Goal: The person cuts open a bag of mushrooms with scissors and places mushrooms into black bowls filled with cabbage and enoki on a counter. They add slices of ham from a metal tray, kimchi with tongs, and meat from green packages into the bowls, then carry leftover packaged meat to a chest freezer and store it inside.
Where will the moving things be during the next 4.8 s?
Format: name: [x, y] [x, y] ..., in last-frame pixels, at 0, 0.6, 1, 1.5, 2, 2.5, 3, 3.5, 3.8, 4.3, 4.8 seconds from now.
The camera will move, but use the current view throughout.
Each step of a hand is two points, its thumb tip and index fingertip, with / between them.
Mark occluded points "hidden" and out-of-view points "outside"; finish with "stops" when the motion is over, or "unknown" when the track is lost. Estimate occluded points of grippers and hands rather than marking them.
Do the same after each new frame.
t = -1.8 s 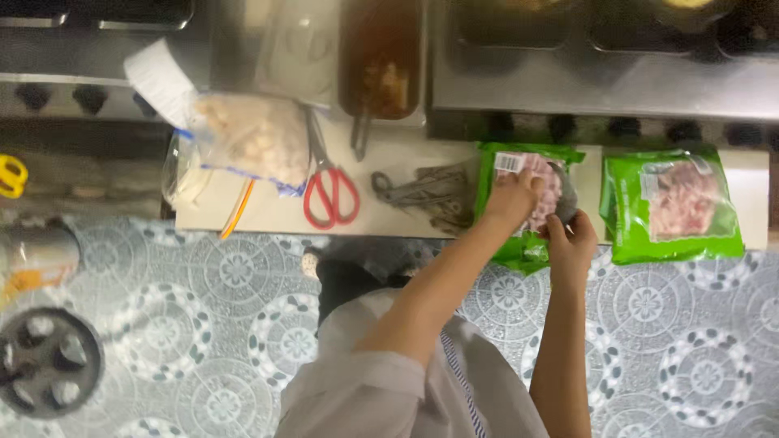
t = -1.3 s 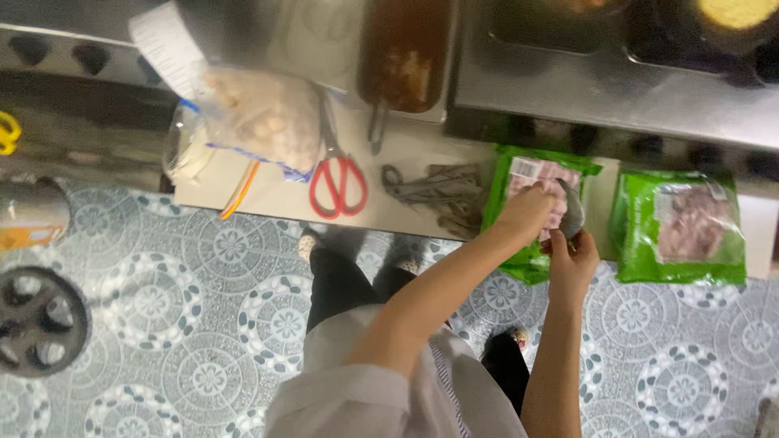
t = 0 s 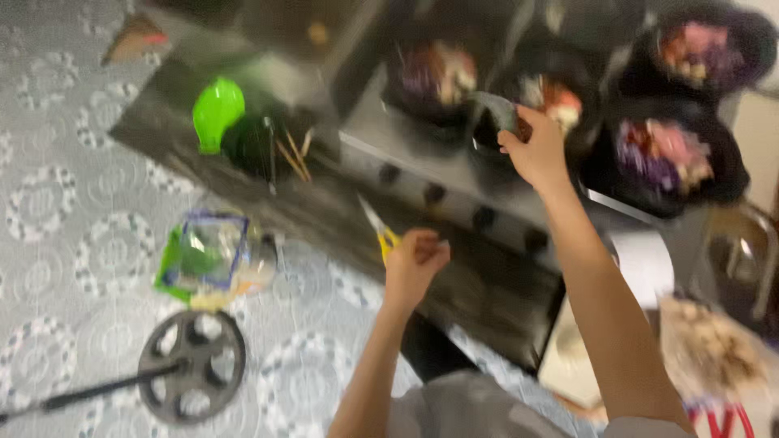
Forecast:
grey raw shrimp: [499, 109] [460, 72] [450, 73] stops
small pale piece of meat: [443, 246] [428, 217] [460, 236] [496, 331] [578, 411] outside hidden hidden hidden hidden hidden
left hand: [447, 254]/[436, 235] [426, 220]/[427, 210] [451, 251]/[453, 242] [486, 333]/[494, 327] [568, 404]/[572, 396] [577, 362]/[579, 354] [637, 391]/[636, 375] outside outside outside outside
right hand: [501, 138]/[508, 117] [476, 82]/[473, 65] [469, 235]/[474, 223] [493, 339]/[501, 327] [578, 417]/[584, 408] outside [677, 399]/[684, 387] outside outside outside outside

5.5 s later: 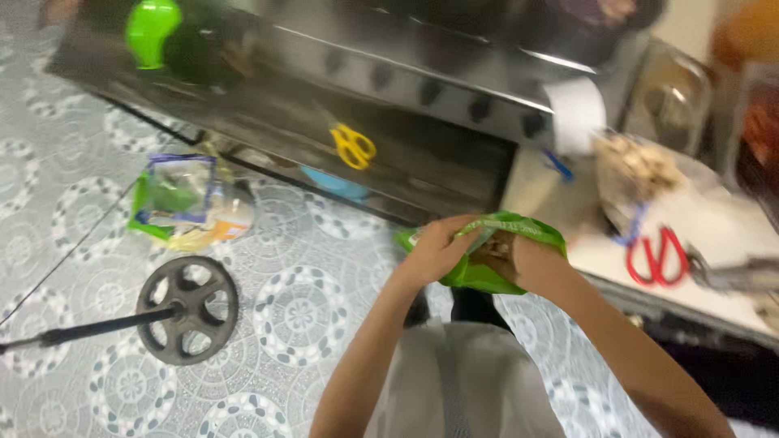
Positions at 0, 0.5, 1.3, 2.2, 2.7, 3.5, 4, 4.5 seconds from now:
green package of loose sliced meat: [487, 252] [434, 170] [252, 145] [254, 117] [285, 123] [290, 137] stops
metal tongs: [214, 73] [214, 73] [214, 73] [214, 73] [208, 67] outside outside outside
pair of wooden chopsticks: [240, 72] [240, 72] [240, 72] [244, 58] [250, 54] stops
bunch of pink meat slices: hidden [446, 155] [255, 151] hidden hidden hidden hidden hidden
left hand: [483, 232]/[489, 216] [413, 167]/[411, 139] [247, 163]/[249, 148] [289, 136]/[286, 110] [307, 128]/[303, 116] [316, 130]/[307, 121] [313, 128]/[301, 117] [310, 127]/[300, 115]
right hand: [483, 260]/[484, 244] [433, 168]/[449, 167] [271, 83]/[281, 74] [283, 80]/[281, 79] [188, 98]/[231, 102] outside outside outside

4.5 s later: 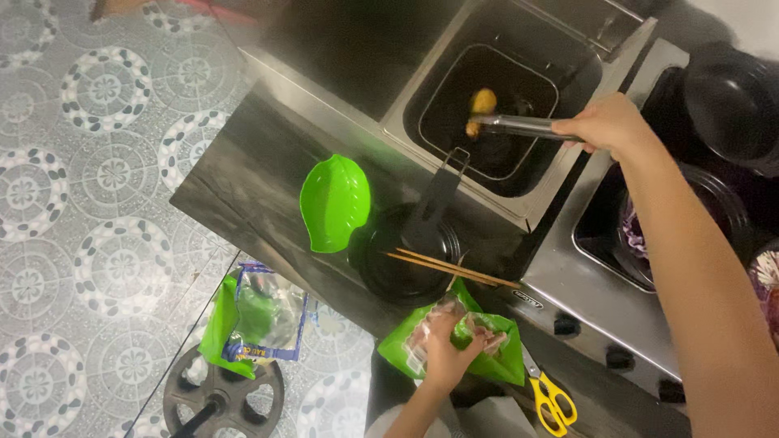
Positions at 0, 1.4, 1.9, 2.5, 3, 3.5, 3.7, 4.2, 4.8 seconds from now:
green package of loose sliced meat: [450, 341] [454, 341] [452, 340] [454, 337] [432, 341] [424, 331] [466, 337] [593, 419] [552, 376]
metal tongs: [523, 127] [571, 113] [561, 113] [548, 135] [445, 306] [432, 292] stops
fried chicken drumstick: [481, 109] [523, 115] [523, 111] [497, 127] stops
bunch of pink meat slices: hidden hidden hidden hidden hidden hidden [481, 338] [643, 436] outside
left hand: [479, 336]/[465, 314] [484, 338]/[472, 318] [482, 337]/[469, 319] [484, 342]/[472, 322] [484, 353]/[465, 328] [477, 357]/[467, 334] [467, 349]/[457, 320] [606, 432]/[603, 410] [547, 334]/[541, 326]
right hand: [550, 129]/[565, 141] [593, 137]/[626, 135] [581, 118]/[588, 120] [569, 153]/[595, 145] [472, 330]/[482, 309] [471, 312]/[478, 301] [521, 360]/[525, 352] outside/[637, 434] outside

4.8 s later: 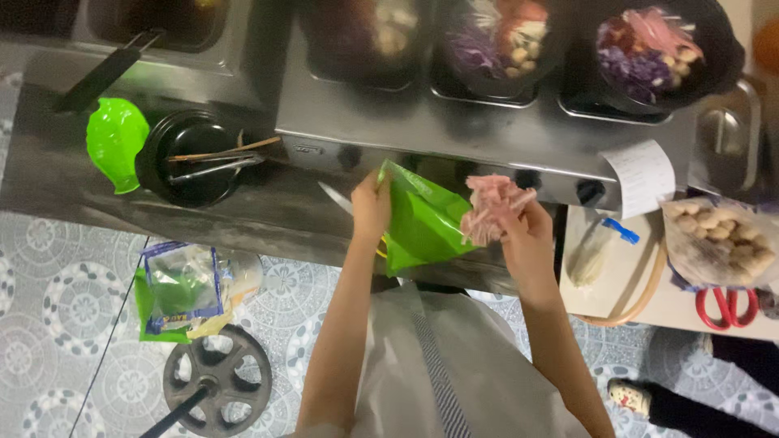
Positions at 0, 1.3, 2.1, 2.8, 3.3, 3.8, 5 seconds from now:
green package of loose sliced meat: [424, 219] [410, 233] [410, 233] [410, 233] [410, 233] [410, 233] [393, 208]
bunch of pink meat slices: [495, 207] [398, 140] outside outside [477, 8] [501, 62] [471, 11]
small portion of pink meat slices: hidden hidden [405, 16] outside [405, 33] [394, 25] [394, 25]
left hand: [386, 178]/[386, 175] [382, 133]/[393, 122] [426, 27]/[412, 21] [410, 0]/[414, 3] [418, 38]/[416, 23] [469, 68]/[468, 49] [406, 173]/[376, 164]
right hand: [500, 205]/[496, 194] [417, 140]/[408, 134] outside outside outside/[473, 15] [498, 67]/[491, 73] outside

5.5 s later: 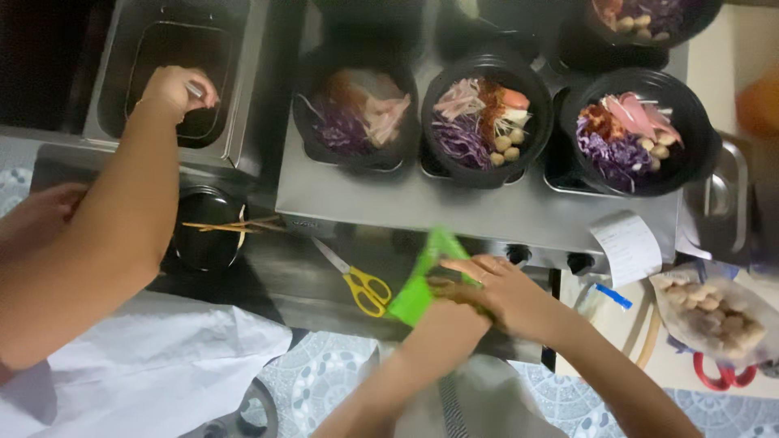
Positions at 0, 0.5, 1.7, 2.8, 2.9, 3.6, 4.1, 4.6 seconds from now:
green package of loose sliced meat: [432, 280] [492, 293] [523, 307] hidden hidden hidden hidden hidden
left hand: [471, 335]/[472, 331] [455, 307]/[459, 308] [631, 412]/[623, 361] outside outside outside outside outside
right hand: [479, 310]/[450, 295] [546, 317]/[544, 307] [664, 423]/[710, 405] outside outside outside outside outside

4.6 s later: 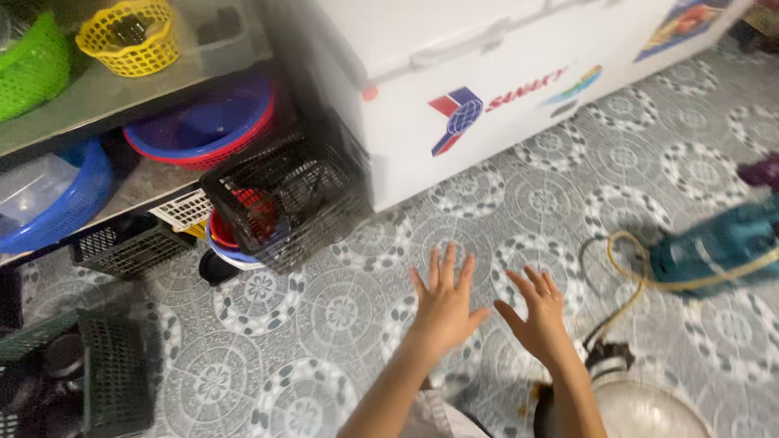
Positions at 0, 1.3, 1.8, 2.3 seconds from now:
white chest freezer lid: [426, 18] outside hidden hidden
clear plastic bag of frozen food: hidden outside [382, 60] [374, 57]
left hand: [488, 313]/[467, 258] outside [407, 90]/[375, 69] [334, 52]/[329, 48]
right hand: [500, 306]/[511, 274] outside outside [404, 99]/[393, 81]

